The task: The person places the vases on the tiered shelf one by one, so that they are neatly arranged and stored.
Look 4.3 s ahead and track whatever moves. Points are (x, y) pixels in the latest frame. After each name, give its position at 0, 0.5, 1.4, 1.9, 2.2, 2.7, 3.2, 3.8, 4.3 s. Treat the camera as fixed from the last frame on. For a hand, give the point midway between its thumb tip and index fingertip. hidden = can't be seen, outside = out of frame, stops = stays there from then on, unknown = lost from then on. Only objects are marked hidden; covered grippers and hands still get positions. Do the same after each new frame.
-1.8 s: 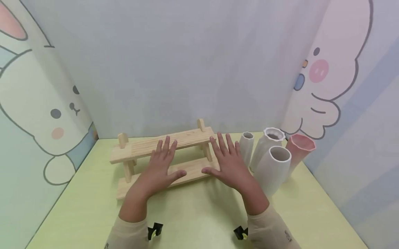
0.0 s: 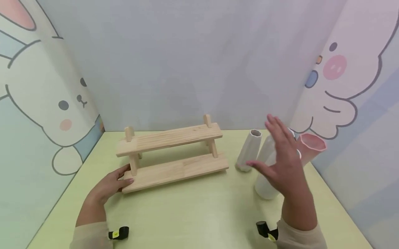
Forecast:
large smooth white vase: (269, 182) (269, 182) (274, 175) (275, 176) (275, 177) (275, 179) (274, 179) (269, 175) (260, 172)
right hand: (260, 143) (288, 144) (287, 151) (289, 154) (290, 155) (288, 158) (287, 159) (283, 153) (273, 149)

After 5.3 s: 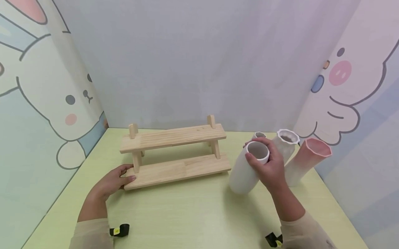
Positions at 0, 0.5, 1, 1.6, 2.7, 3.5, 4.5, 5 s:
large smooth white vase: (247, 169) (236, 166) (225, 163) (214, 161) (192, 152) (177, 151) (163, 149) (156, 149)
right hand: (252, 148) (238, 146) (224, 143) (211, 140) (185, 130) (167, 128) (150, 126) (143, 126)

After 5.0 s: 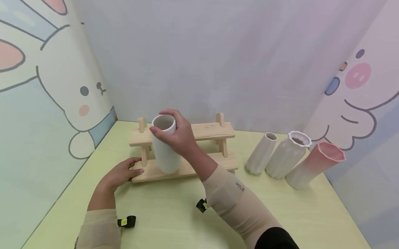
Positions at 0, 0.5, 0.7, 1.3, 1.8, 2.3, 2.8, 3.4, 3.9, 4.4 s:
large smooth white vase: (166, 145) (162, 145) (159, 146) (156, 145) stops
right hand: (154, 122) (150, 122) (147, 122) (142, 121) (143, 121) (143, 120) (148, 120) (177, 137) (209, 152) (245, 146)

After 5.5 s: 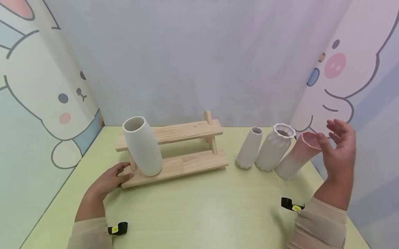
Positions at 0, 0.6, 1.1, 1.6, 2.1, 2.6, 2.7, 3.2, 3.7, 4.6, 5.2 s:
pink and white gradient vase: (299, 156) (299, 156) (300, 155) (301, 156) (306, 153) (312, 152) (311, 152) (298, 151) (283, 153) (259, 156) (249, 154)
right hand: (332, 127) (323, 133) (320, 136) (321, 136) (331, 132) (336, 127) (335, 126) (319, 125) (302, 126) (272, 129) (259, 129)

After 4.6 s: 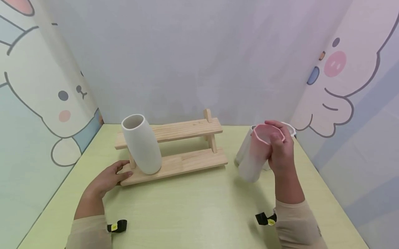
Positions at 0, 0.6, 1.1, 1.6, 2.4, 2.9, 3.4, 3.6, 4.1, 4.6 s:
pink and white gradient vase: (258, 153) (248, 151) (242, 145) (231, 139) (214, 136) (208, 136) stops
right hand: (271, 127) (258, 127) (251, 120) (239, 113) (218, 111) (211, 113) stops

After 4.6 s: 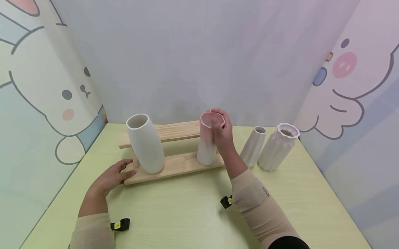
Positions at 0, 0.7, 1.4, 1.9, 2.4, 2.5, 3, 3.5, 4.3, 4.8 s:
right hand: (212, 114) (221, 111) (264, 105) (299, 112) (303, 122) (301, 123) (290, 126) (291, 127) (294, 129) (296, 131)

